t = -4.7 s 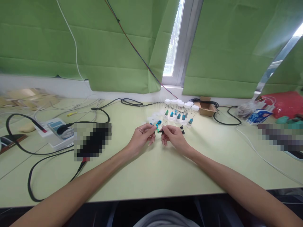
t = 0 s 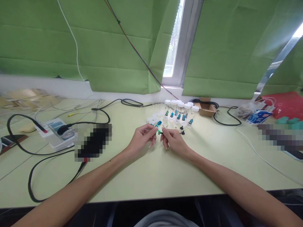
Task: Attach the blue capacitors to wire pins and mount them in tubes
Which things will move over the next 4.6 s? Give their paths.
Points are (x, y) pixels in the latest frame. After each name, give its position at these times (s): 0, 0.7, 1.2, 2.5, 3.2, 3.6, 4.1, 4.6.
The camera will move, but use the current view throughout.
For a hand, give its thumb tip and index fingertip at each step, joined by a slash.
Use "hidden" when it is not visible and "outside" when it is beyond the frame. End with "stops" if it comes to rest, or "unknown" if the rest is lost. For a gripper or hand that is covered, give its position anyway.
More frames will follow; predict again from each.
right hand: (163, 128)/(163, 142) (161, 132)/(162, 133) (164, 128)/(164, 142) (163, 129)/(163, 143) (161, 131)/(162, 132) (163, 128)/(164, 139) (160, 132)/(161, 131) (161, 131)/(162, 136)

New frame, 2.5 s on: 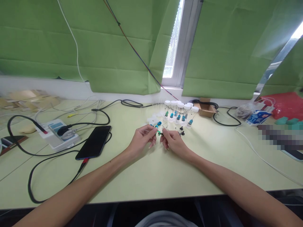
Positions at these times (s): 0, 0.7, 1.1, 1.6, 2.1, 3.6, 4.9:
right hand: (163, 129)/(163, 144) (160, 132)/(162, 133) (163, 129)/(164, 139) (160, 133)/(161, 131) (161, 132)/(161, 137) (162, 129)/(162, 140) (163, 129)/(161, 136)

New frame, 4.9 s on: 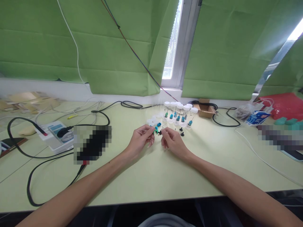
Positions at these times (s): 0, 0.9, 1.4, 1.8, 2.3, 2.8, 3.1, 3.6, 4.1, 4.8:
right hand: (162, 130)/(161, 137) (161, 132)/(160, 142) (159, 136)/(160, 135) (160, 134)/(161, 142) (162, 131)/(160, 139) (159, 135)/(160, 137) (160, 133)/(161, 141) (159, 136)/(159, 133) stops

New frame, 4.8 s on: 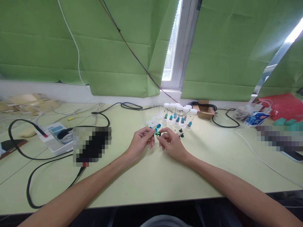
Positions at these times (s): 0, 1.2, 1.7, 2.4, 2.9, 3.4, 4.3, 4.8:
right hand: (159, 137)/(159, 135) (158, 137)/(159, 136) (160, 134)/(160, 144) (158, 137)/(159, 137) (160, 134)/(160, 145) (158, 137)/(159, 137) (159, 136)/(159, 135) (160, 135)/(161, 141)

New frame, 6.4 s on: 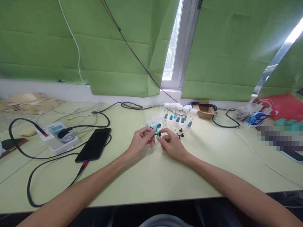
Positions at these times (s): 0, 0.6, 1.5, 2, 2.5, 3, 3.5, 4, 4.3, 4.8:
right hand: (158, 137)/(159, 135) (161, 134)/(161, 145) (160, 135)/(161, 143) (161, 134)/(160, 140) (160, 135)/(160, 143) (160, 134)/(159, 139) (159, 136)/(159, 142) (160, 136)/(162, 144) (158, 137)/(159, 136) (158, 138)/(160, 139)

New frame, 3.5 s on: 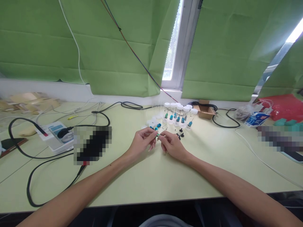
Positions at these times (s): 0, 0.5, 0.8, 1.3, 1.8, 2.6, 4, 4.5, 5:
green and black capacitor on wire pin: (158, 136) (158, 136) (158, 134) (159, 135) (159, 135) (159, 137) (157, 144) (155, 146) (154, 146)
left hand: (158, 132)/(157, 137) (158, 132)/(157, 138) (156, 130)/(156, 136) (158, 133)/(157, 137) (158, 134)/(157, 138) (159, 135)/(159, 134) (161, 147)/(158, 148) (143, 124)/(138, 118) (147, 127)/(146, 123)

